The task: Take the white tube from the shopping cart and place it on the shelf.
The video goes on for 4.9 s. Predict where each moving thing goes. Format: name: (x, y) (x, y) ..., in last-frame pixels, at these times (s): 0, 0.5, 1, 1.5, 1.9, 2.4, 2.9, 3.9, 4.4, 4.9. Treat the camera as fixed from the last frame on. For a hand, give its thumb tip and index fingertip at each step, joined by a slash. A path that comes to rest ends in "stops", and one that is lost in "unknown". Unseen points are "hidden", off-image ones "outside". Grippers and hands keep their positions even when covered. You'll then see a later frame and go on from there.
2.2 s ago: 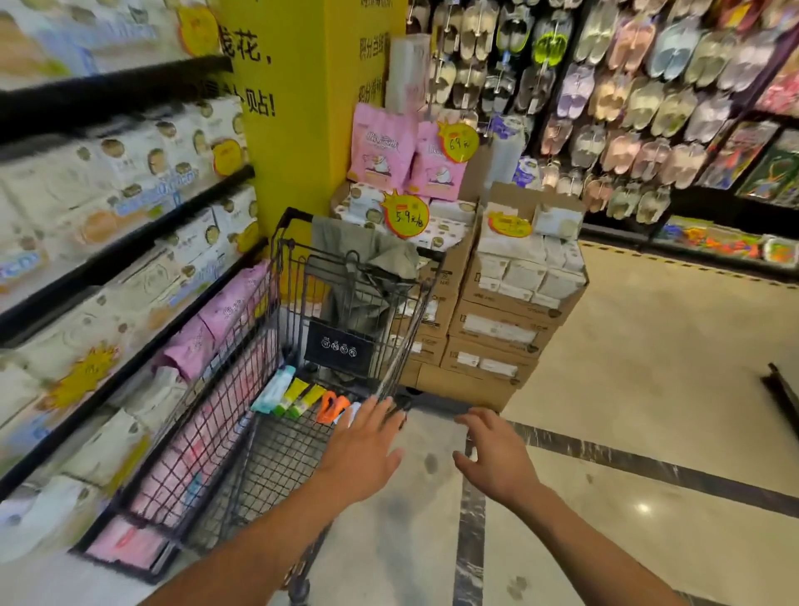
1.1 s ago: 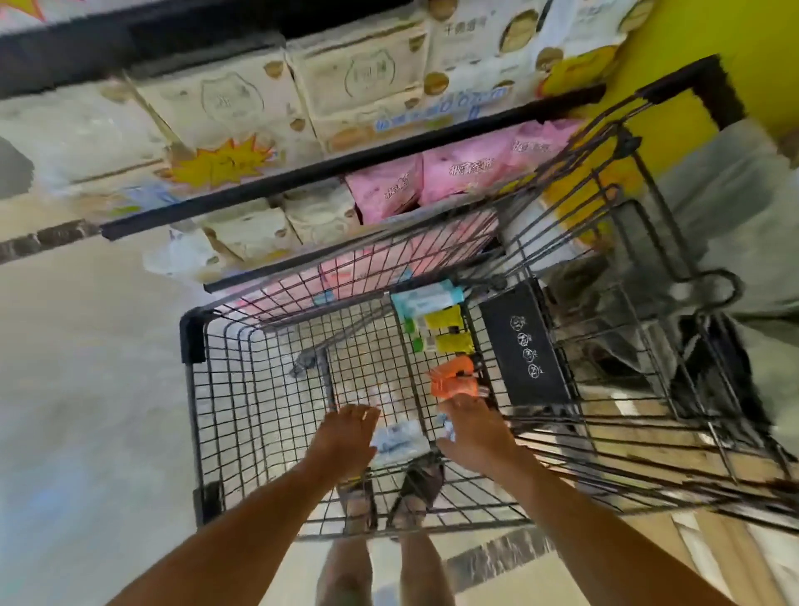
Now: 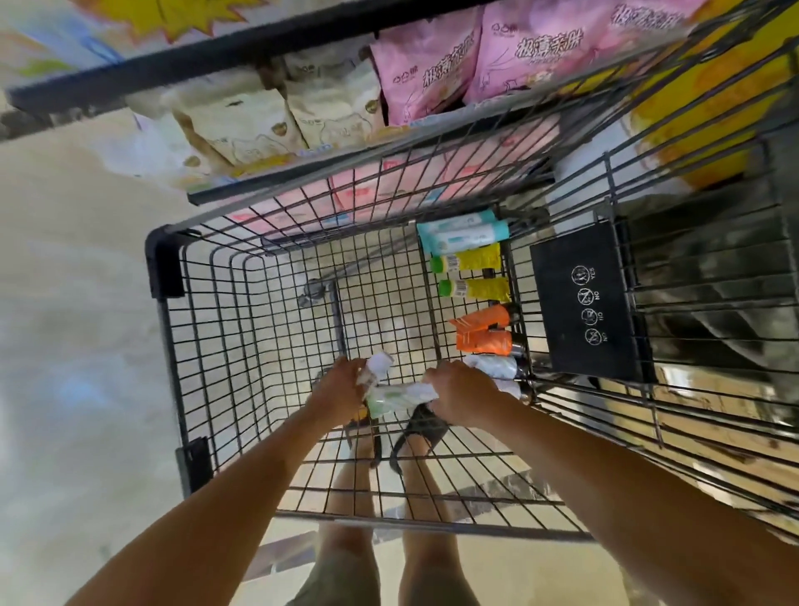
white tube with green trim: (372, 374) (350, 370) (328, 359) (104, 430) outside outside outside hidden hidden hidden
white tube with green trim: (403, 396) (396, 397) (401, 334) (190, 361) outside hidden hidden hidden hidden hidden
left hand: (369, 381)/(367, 369) (350, 373)/(346, 359) (331, 369)/(323, 344) (72, 457)/(41, 399) outside unknown
right hand: (435, 404)/(430, 383) (435, 405)/(427, 394) (417, 370)/(427, 339) (192, 418)/(203, 344) outside unknown

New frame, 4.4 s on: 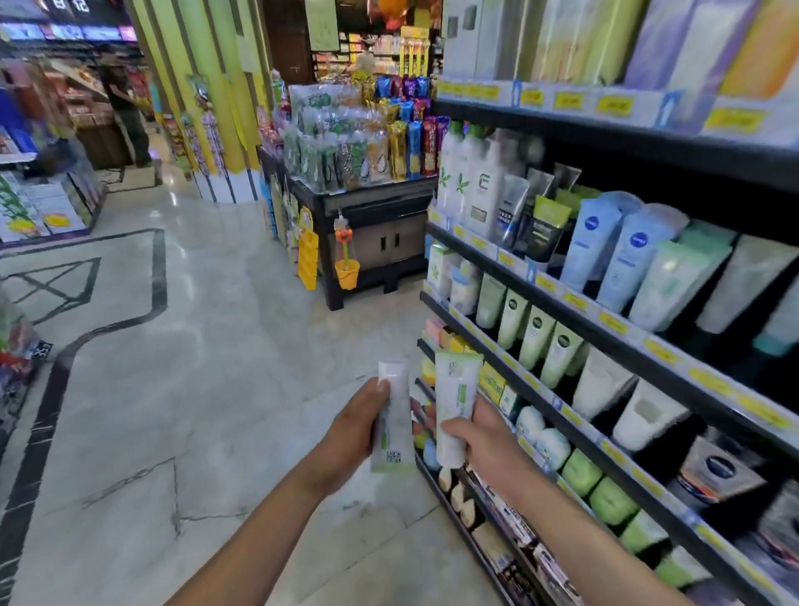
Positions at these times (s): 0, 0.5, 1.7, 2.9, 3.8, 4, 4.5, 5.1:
white tube with green trim: (393, 417) (519, 369) (547, 355) (648, 361) (685, 330) (742, 296) (717, 316) (720, 320)
white tube with green trim: (456, 406) (582, 371) (731, 299) (734, 252) stops
left hand: (392, 382)/(412, 395) (527, 328)/(526, 339) (560, 323)/(571, 341) (651, 330)/(672, 329) (649, 354)/(651, 338) (620, 336)/(628, 308) (599, 352)/(613, 310) (593, 358)/(614, 310)
right hand: (442, 426)/(434, 399) (562, 391)/(565, 367) (709, 316)/(726, 295) (629, 375)/(663, 350) (669, 335)/(692, 310) (720, 301)/(748, 275) (697, 322)/(721, 299) (695, 327)/(732, 308)

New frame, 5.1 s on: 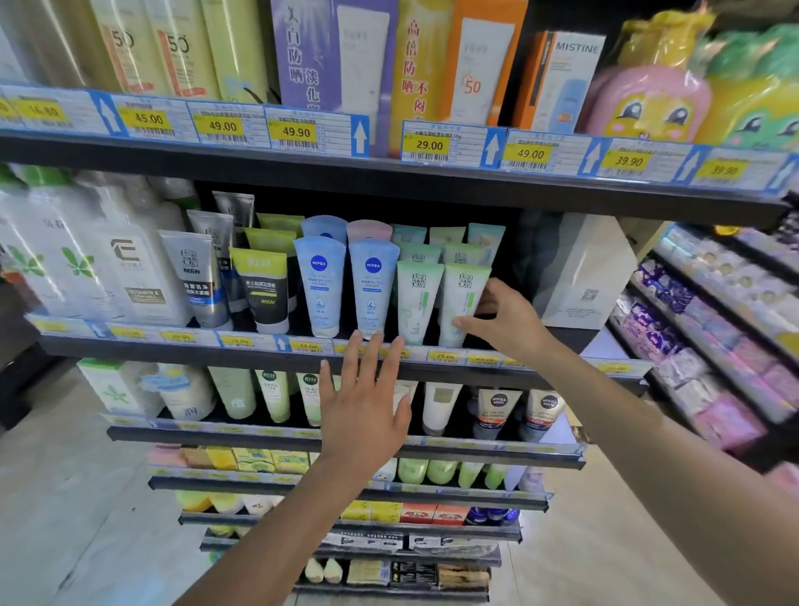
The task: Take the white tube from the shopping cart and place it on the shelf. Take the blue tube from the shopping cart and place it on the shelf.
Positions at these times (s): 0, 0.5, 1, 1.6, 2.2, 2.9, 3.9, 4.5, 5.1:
left hand: (403, 395)/(392, 339) (488, 427)/(478, 365) outside outside unknown
right hand: (456, 322)/(464, 293) (595, 385)/(598, 355) outside unknown

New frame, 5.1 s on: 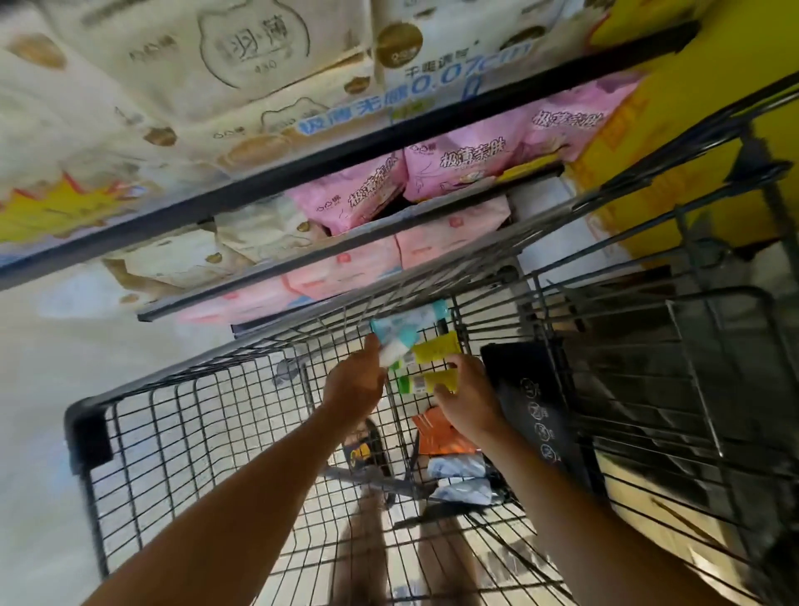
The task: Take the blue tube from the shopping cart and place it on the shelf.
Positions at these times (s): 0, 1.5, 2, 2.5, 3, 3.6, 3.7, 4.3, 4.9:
light blue tube with teal cap: (411, 317) (345, 388) outside hidden hidden hidden hidden hidden hidden
light blue tube with teal cap: (392, 351) (262, 450) outside outside hidden hidden hidden hidden hidden
left hand: (387, 366)/(378, 345) (262, 485)/(257, 444) outside unknown
right hand: (435, 383)/(445, 358) (367, 414)/(367, 378) outside/(77, 574) unknown

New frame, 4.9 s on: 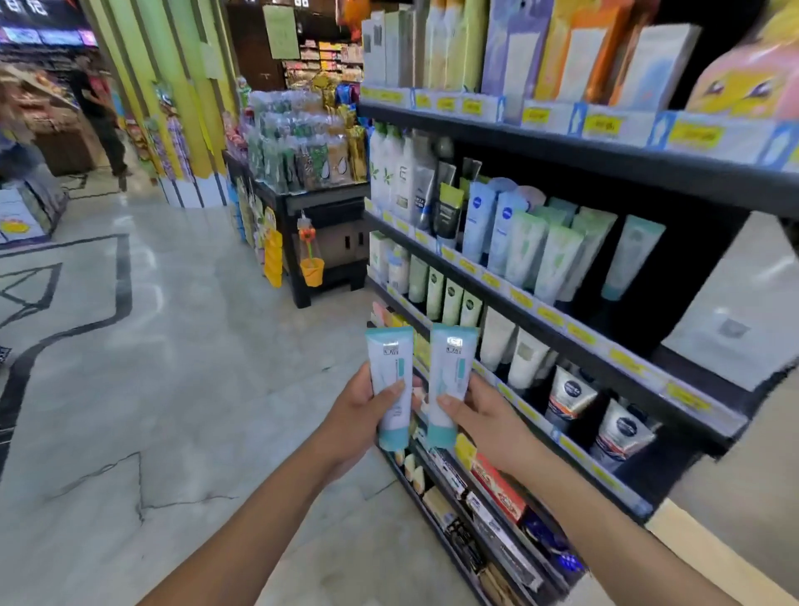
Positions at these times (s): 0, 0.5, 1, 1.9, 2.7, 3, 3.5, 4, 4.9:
light blue tube with teal cap: (448, 385) (542, 341) (589, 304) (621, 281) (615, 278) (602, 244) stops
light blue tube with teal cap: (392, 387) (500, 331) (513, 331) (496, 320) (506, 321) (532, 332) (553, 291) (600, 272) (597, 287)
left hand: (401, 386)/(406, 370) (506, 326)/(521, 314) (515, 325)/(528, 321) (497, 313)/(509, 309) (505, 314)/(519, 311) (531, 325)/(546, 320) (540, 298)/(557, 282) (497, 327)/(518, 292) (496, 328)/(517, 293)
right hand: (443, 397)/(437, 376) (526, 339)/(532, 328) (572, 310)/(582, 298) (602, 289)/(614, 275) (599, 294)/(627, 284) (606, 279)/(623, 269) (561, 265)/(564, 261) (612, 244)/(618, 239) (600, 282)/(613, 267)

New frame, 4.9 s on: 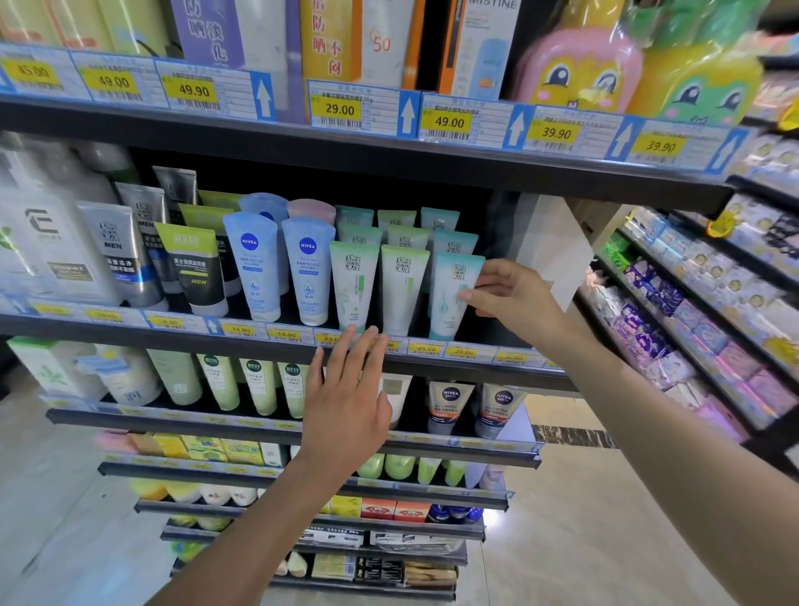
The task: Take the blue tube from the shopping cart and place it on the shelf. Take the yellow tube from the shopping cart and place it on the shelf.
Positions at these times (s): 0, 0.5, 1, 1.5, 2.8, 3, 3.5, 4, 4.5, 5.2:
left hand: (377, 391)/(376, 338) (490, 418)/(477, 359) outside outside outside outside outside outside outside outside
right hand: (464, 293)/(467, 273) (623, 361)/(626, 338) outside unknown

